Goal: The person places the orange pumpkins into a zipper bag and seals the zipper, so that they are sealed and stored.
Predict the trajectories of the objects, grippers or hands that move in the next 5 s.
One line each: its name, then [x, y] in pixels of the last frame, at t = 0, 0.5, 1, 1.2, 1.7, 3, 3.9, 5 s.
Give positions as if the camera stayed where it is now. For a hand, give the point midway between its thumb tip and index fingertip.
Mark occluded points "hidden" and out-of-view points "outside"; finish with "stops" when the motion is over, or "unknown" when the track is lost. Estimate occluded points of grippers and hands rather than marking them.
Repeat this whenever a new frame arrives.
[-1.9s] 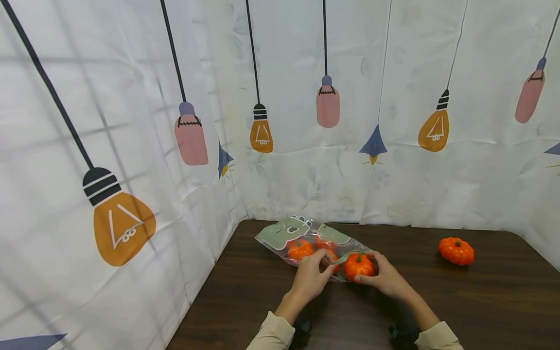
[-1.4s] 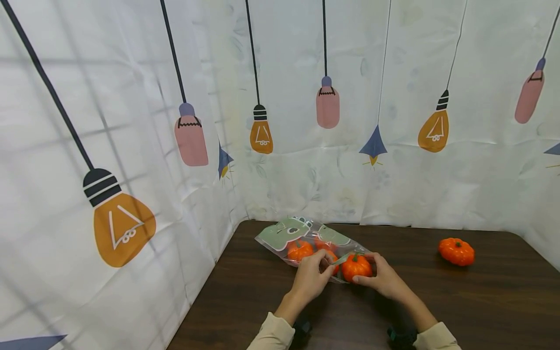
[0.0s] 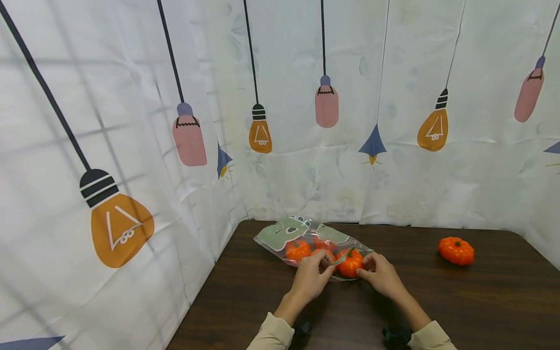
right hand: [354, 271] [349, 269] [345, 269] [344, 270] [344, 269] [372, 256] [441, 240] [466, 254]

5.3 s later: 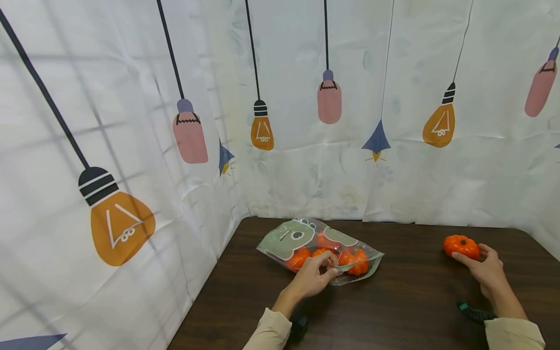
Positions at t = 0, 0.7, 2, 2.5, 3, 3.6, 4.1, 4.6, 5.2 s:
small orange pumpkin: [461, 248] [461, 247] [463, 252] [462, 254] [460, 254] [450, 252] [439, 247] [423, 247] [404, 254]
right hand: [469, 250] [464, 247] [468, 251] [467, 253] [465, 253] [455, 250] [441, 246] [423, 247] [403, 254]

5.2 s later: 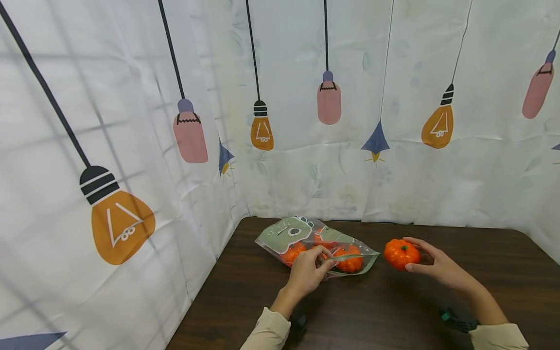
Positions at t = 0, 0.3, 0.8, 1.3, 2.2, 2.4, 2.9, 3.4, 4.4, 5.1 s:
small orange pumpkin: [402, 254] [393, 258] [381, 264] [373, 269] [364, 269] [362, 267] [360, 265] [357, 263] [350, 261] [345, 259]
right hand: [401, 254] [392, 257] [379, 264] [370, 268] [363, 269] [361, 268] [357, 267] [354, 266] [346, 264] [345, 266]

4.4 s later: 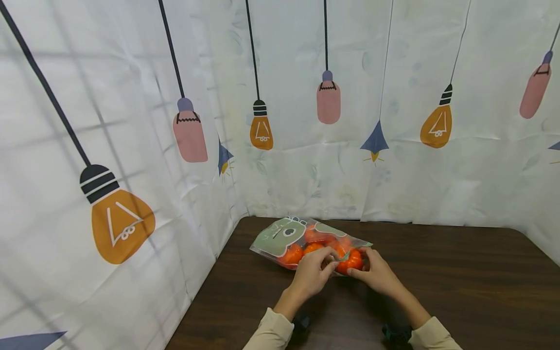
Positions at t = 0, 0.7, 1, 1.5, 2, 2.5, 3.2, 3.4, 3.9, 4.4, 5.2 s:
left hand: [332, 265] [333, 267] [333, 267] [335, 269] [339, 274] [339, 276] [340, 287] [332, 290] [320, 285] [326, 278] [330, 274]
right hand: [346, 263] [344, 265] [343, 265] [345, 264] [349, 266] [349, 267] [354, 262] [354, 262] [354, 261] [346, 268] [339, 279]

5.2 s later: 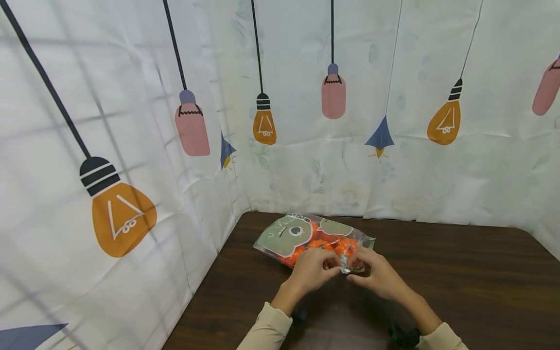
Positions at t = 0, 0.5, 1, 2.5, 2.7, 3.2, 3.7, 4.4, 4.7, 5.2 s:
clear zipper bag with green bear print: [313, 240] [313, 240] [313, 240] [313, 239] [314, 239] [315, 240] [318, 241] [323, 241] stops
small orange pumpkin: [346, 250] [346, 250] [346, 250] [347, 250] [348, 250] [350, 251] [353, 251] [361, 252] stops
right hand: [342, 277] [340, 275] [341, 272] [350, 271] [351, 270] [355, 270] [360, 269] [371, 262] [373, 263] [376, 263]

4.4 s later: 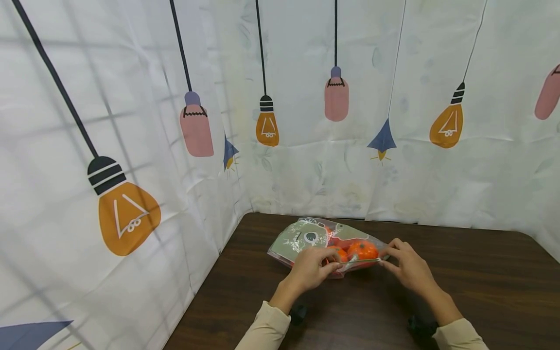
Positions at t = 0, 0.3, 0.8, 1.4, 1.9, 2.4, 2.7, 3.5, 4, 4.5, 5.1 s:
clear zipper bag with green bear print: [326, 243] [327, 243] [328, 243] [329, 243] [331, 244] [333, 244] [333, 244] [336, 244] [337, 245] [338, 248] [337, 254]
small orange pumpkin: [363, 254] [363, 254] [364, 255] [366, 256] [367, 256] [367, 257] [367, 257] [369, 257] [370, 257] [372, 261] [372, 262]
left hand: [335, 268] [335, 269] [335, 269] [333, 268] [331, 267] [327, 265] [325, 263] [323, 260] [327, 264] [346, 282] [364, 300]
right hand: [373, 265] [376, 265] [378, 266] [382, 266] [387, 265] [391, 265] [393, 265] [401, 265] [402, 264] [391, 263] [384, 263]

